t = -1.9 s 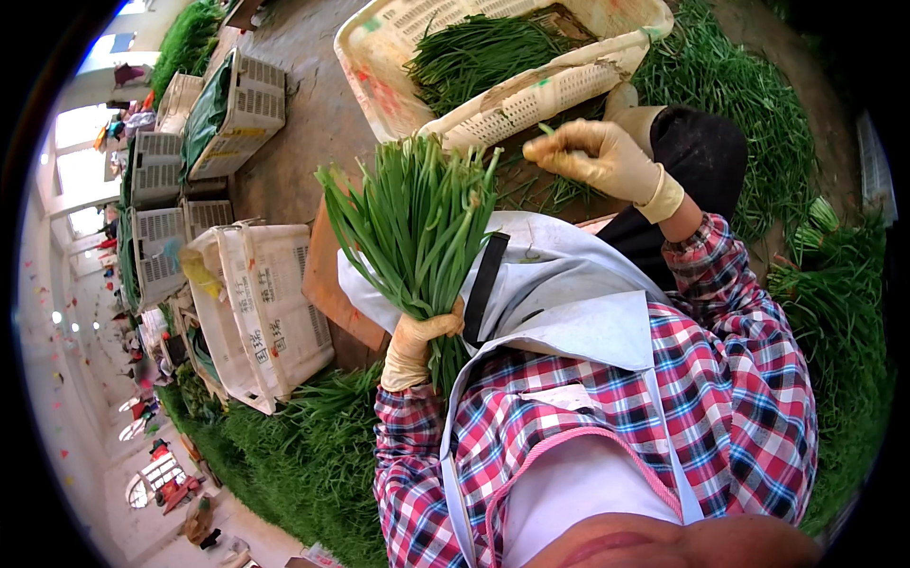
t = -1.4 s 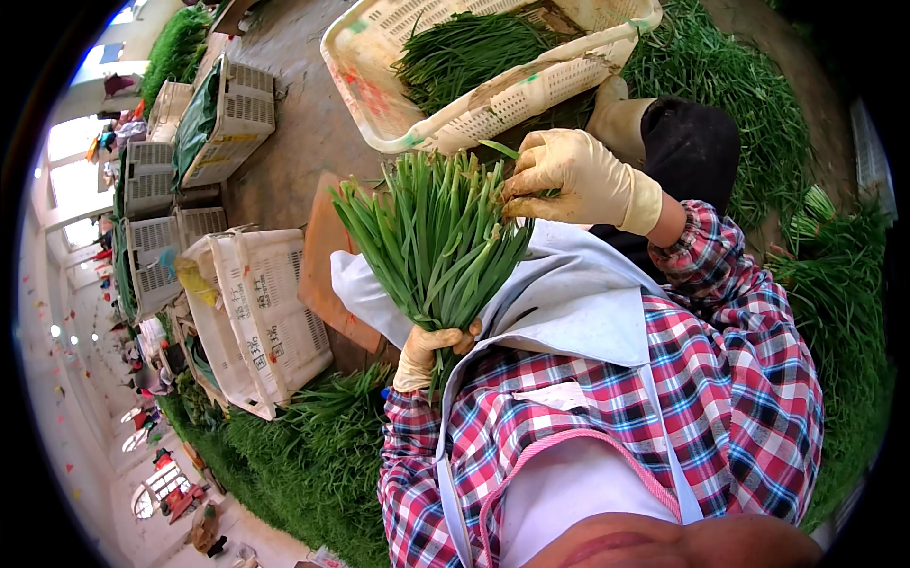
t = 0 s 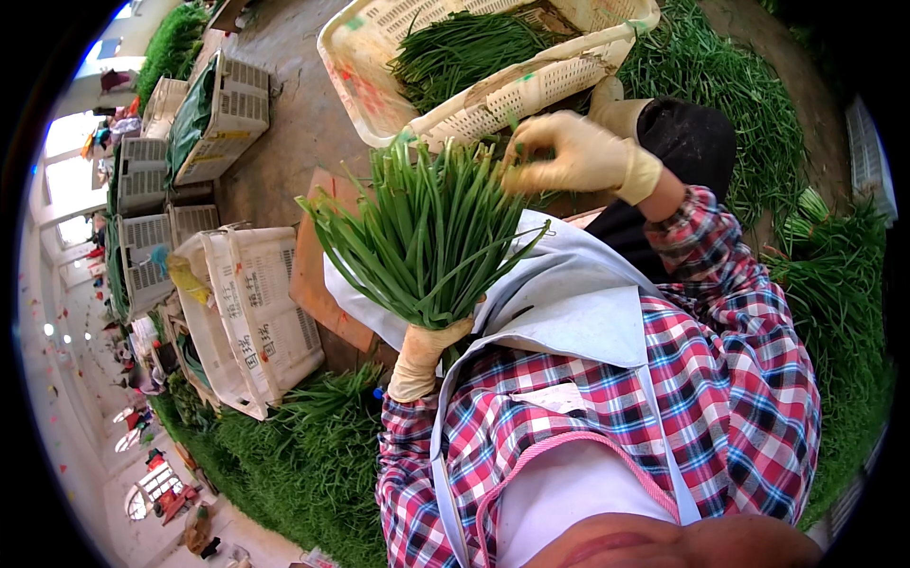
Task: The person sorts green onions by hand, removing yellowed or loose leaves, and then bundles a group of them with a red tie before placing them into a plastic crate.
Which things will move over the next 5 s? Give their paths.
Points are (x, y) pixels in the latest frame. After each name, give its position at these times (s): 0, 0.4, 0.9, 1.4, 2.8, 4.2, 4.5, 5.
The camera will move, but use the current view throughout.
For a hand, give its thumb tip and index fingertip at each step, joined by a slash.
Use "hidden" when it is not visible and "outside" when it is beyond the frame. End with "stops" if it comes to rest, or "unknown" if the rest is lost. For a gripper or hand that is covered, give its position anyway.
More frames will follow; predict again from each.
bunch of green onions: (434, 253) (426, 250) (444, 250) (409, 260) (442, 245) (437, 268) (445, 264) (455, 260)
left hand: (468, 315)/(472, 294) (474, 319)/(467, 301) (485, 329)/(484, 310) (456, 326)/(450, 306) (479, 310)/(472, 274) (470, 319)/(474, 291) (469, 316)/(474, 287) (469, 306)/(478, 275)
right hand: (518, 174)/(517, 164) (505, 211)/(512, 193) (509, 157)/(504, 162) (627, 42)/(604, 39) (510, 206)/(504, 186) (603, 86)/(583, 98) (543, 156)/(546, 145) (530, 212)/(513, 196)

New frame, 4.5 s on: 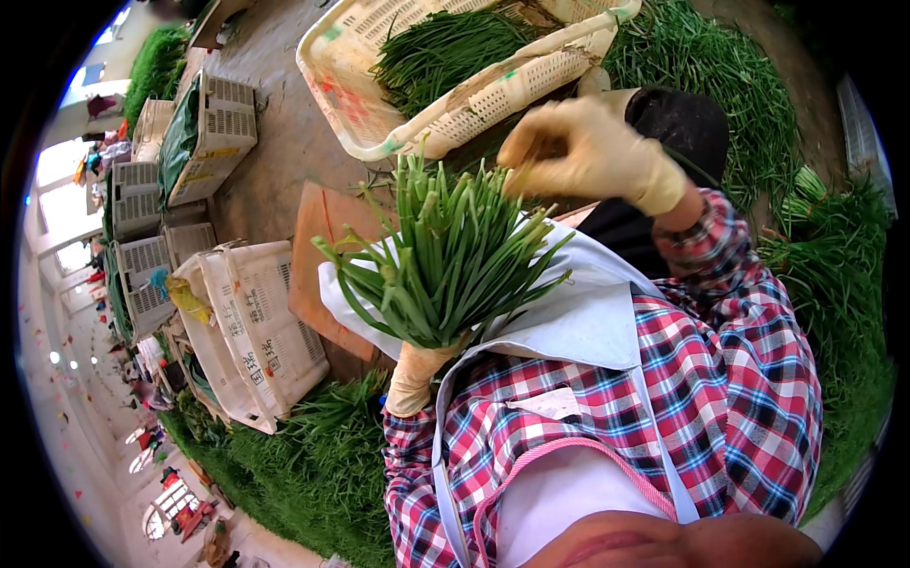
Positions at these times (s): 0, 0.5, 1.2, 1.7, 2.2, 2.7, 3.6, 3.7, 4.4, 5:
bunch of green onions: (438, 270) (448, 266) hidden hidden hidden hidden hidden hidden hidden (486, 277)
right hand: (522, 162)/(527, 148) (512, 219)/(495, 204) (518, 230)/(492, 203) (573, 105)/(570, 106) (532, 144)/(526, 145) (558, 134)/(551, 130) (514, 165)/(476, 164) (519, 137)/(485, 134) (516, 234)/(515, 223) (465, 206)/(461, 177)

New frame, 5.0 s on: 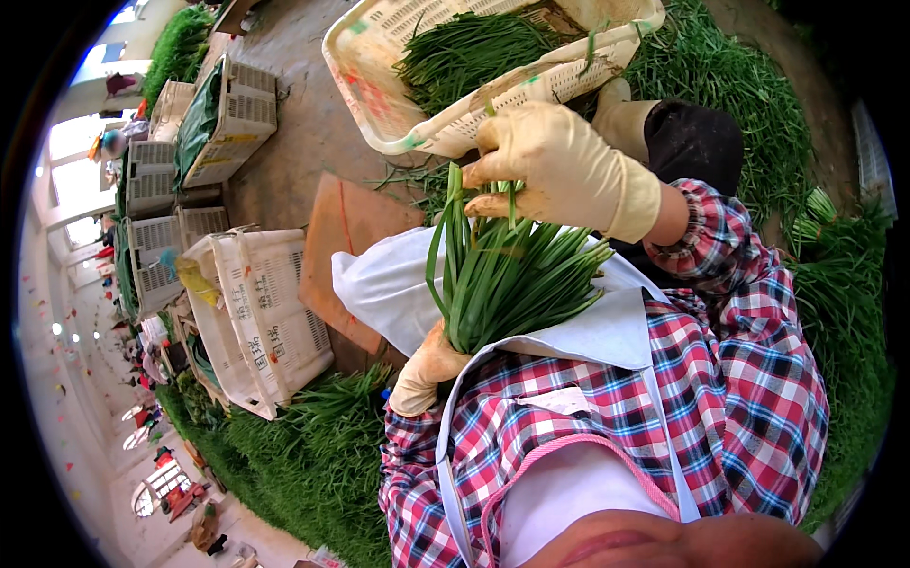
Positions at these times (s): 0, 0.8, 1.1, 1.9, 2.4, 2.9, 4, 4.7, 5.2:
bunch of green onions: (498, 277) (491, 272) (435, 256) (440, 238) (443, 234) (435, 255) (419, 252) (422, 245) (418, 264)
left hand: (495, 355)/(495, 311) (499, 347)/(494, 323) (475, 331)/(472, 316) (465, 327)/(481, 306) (478, 317)/(489, 304) (457, 338)/(468, 313) (460, 321)/(452, 309) (457, 319)/(454, 303) (458, 323)/(445, 303)
right hand: (484, 203)/(481, 175) (544, 263)/(543, 255) (618, 112)/(597, 93) (496, 245)/(470, 223) (503, 266)/(479, 261) (588, 84)/(574, 79) (543, 186)/(533, 172) (542, 296)/(543, 292) (535, 209)/(525, 186)

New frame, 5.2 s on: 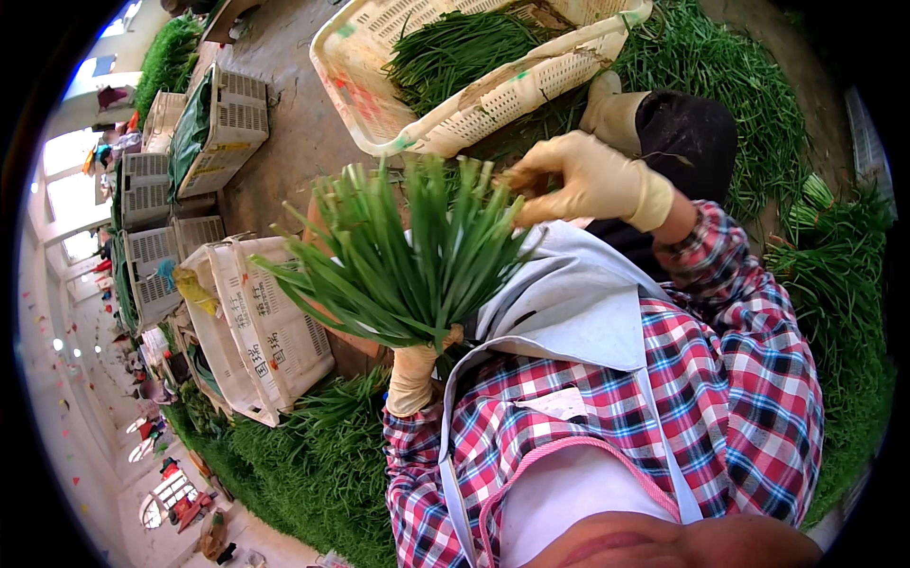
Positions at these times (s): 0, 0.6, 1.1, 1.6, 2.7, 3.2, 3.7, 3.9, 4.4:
bunch of green onions: (412, 267) (429, 271) (453, 254) (448, 253) (442, 249) (406, 258) (394, 260) (396, 255) (414, 243)
left hand: (455, 325)/(441, 305) (454, 319)/(442, 300) (445, 308)/(436, 286) (416, 299)/(407, 271) (396, 299)/(391, 267) (373, 312)/(360, 280) (364, 318)/(350, 287) (361, 310)/(354, 273) (376, 299)/(368, 257)
right hand: (525, 208)/(514, 185) (539, 191)/(531, 193) (528, 274)/(519, 264) (475, 232)/(466, 223) (527, 226)/(524, 214) (619, 93)/(612, 82) (616, 91)/(605, 65) (549, 163)/(536, 144) (496, 241)/(488, 232)

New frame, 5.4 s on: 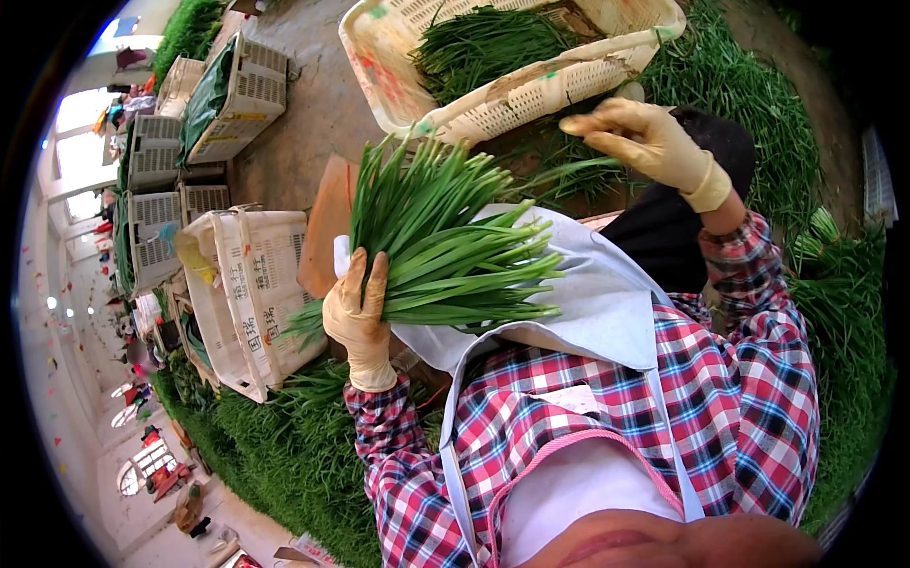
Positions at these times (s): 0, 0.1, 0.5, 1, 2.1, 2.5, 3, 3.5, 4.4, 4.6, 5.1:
bunch of green onions: (429, 248) (443, 246) (424, 247) (410, 235) (435, 227) (429, 226) (445, 227) (410, 231) (422, 229) (429, 225) (370, 223)
left hand: (379, 286)/(382, 252) (385, 282)/(393, 248) (375, 281)/(364, 253) (375, 260)/(346, 230) (378, 255)/(363, 224) (373, 255)/(357, 224) (395, 255)/(376, 221) (369, 262)/(345, 235) (359, 258)/(344, 233) (361, 252)/(362, 220) (324, 215)/(343, 182)
right hand: (592, 145)/(578, 127) (544, 149)/(526, 128) (603, 96)/(603, 91) (510, 303)/(503, 292) (485, 205)/(472, 197) (505, 207)/(499, 219) (492, 219)/(470, 202) (518, 227)/(497, 212) (530, 183)/(515, 174) (563, 92)/(548, 76) (548, 122)/(531, 90)

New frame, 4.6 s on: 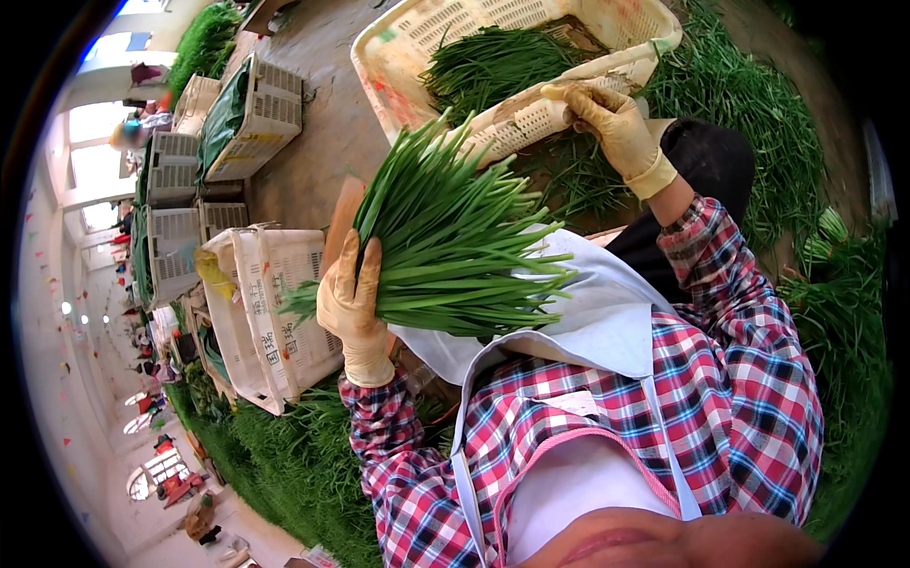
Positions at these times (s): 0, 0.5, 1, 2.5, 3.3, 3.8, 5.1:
bunch of green onions: (438, 244) (383, 243) (431, 186) (494, 179) (491, 173) (489, 173) (360, 195)
left hand: (376, 270)/(375, 240) (341, 235)/(358, 204) (402, 189)/(421, 157) (534, 231)/(545, 225) (553, 224)/(549, 209) (535, 212)/(551, 212) (369, 219)/(379, 212)
right hand: (557, 113)/(543, 98) (546, 143)/(530, 113) (470, 220)/(425, 189) (511, 222)/(513, 211) (509, 214)/(516, 207) (549, 237)/(550, 229) (392, 240)/(380, 227)

